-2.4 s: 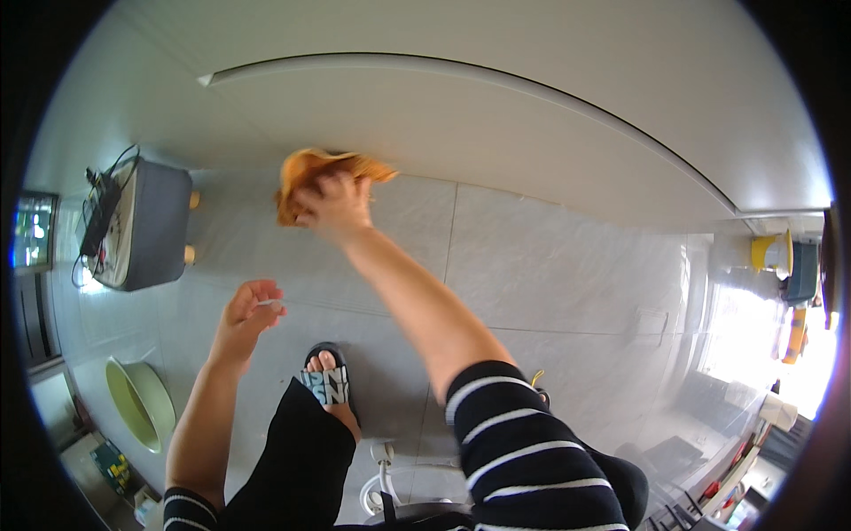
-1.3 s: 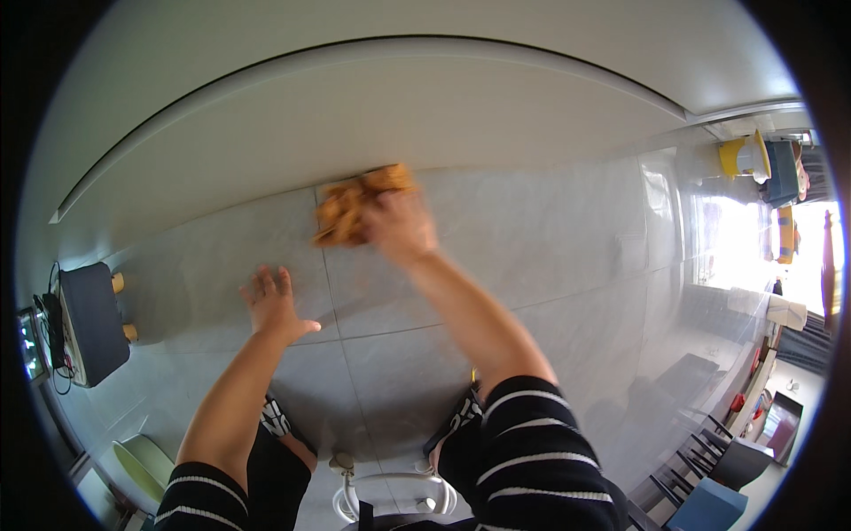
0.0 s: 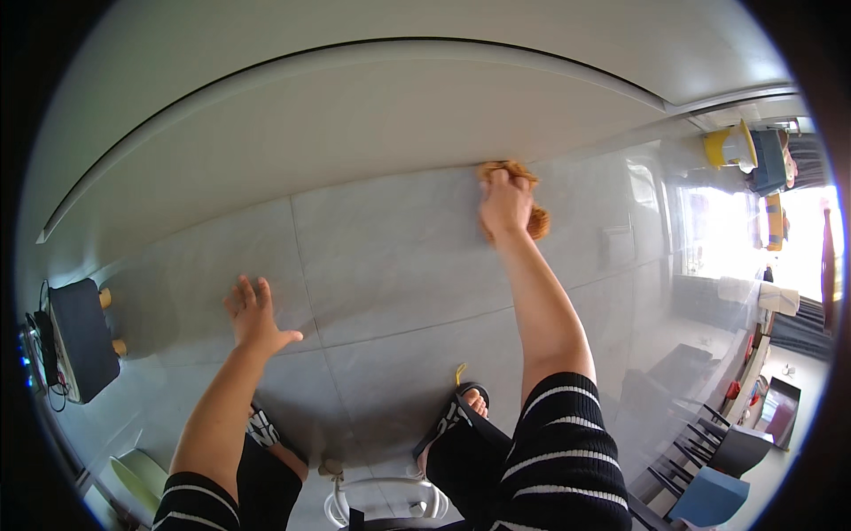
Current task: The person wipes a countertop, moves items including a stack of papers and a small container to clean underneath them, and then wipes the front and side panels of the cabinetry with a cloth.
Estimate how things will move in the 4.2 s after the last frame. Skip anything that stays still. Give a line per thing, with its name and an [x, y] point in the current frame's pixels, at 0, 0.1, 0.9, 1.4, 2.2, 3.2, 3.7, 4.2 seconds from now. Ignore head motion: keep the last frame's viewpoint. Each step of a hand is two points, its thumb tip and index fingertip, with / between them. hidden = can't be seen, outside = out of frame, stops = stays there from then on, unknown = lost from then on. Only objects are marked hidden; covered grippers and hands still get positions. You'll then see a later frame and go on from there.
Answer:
orange cleaning cloth: [513, 196] [503, 200] [361, 225] [466, 188] [474, 193] [449, 201] [468, 196] [368, 213]
right hand: [504, 181]/[515, 180] [478, 188]/[489, 183] [361, 225]/[349, 215] [449, 186]/[465, 178] [467, 182]/[486, 170] [430, 185]/[447, 173] [477, 189]/[477, 170] [339, 218]/[344, 205]

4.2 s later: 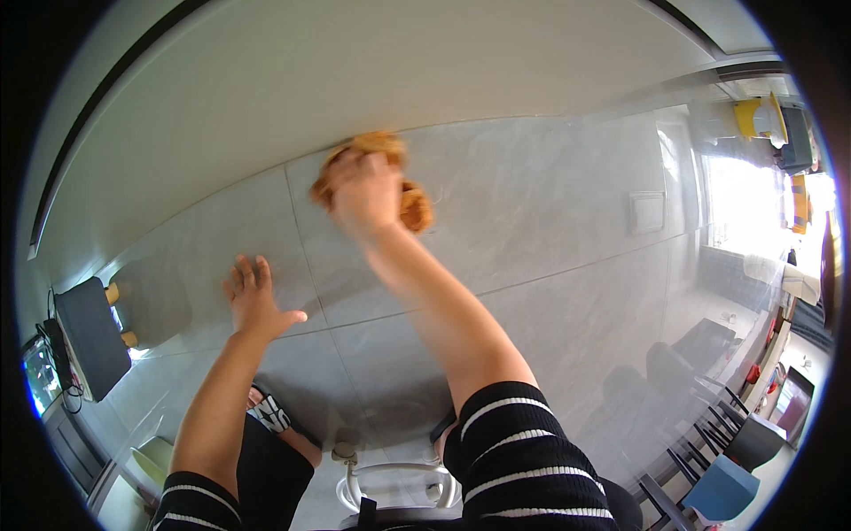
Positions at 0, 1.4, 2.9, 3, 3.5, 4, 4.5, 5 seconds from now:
orange cleaning cloth: [372, 179] [583, 149] [202, 230] [213, 222] [215, 227] [219, 231] [147, 260] [394, 161]
left hand: [299, 320]/[256, 258] [299, 320]/[256, 260] [213, 339]/[175, 313] [217, 342]/[179, 313] [202, 357]/[161, 332] stops
right hand: [339, 187]/[345, 172] [579, 149]/[592, 135] [195, 248]/[183, 235] [216, 227]/[204, 218] [203, 231]/[200, 201] [213, 221]/[208, 197] [142, 265]/[140, 239] [400, 152]/[420, 129]

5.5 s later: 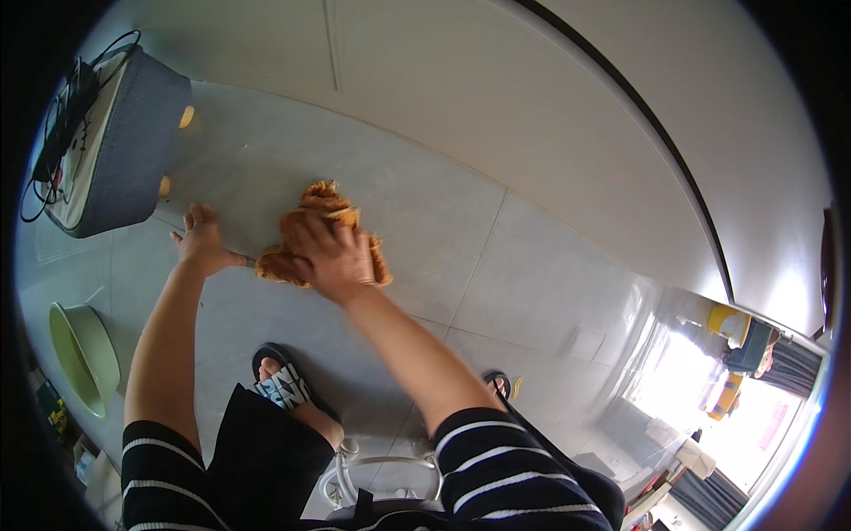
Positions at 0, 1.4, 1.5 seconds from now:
orange cleaning cloth: [320, 236] [565, 262] [536, 250]
right hand: [300, 263]/[303, 223] [554, 267]/[567, 260] [522, 255]/[537, 243]

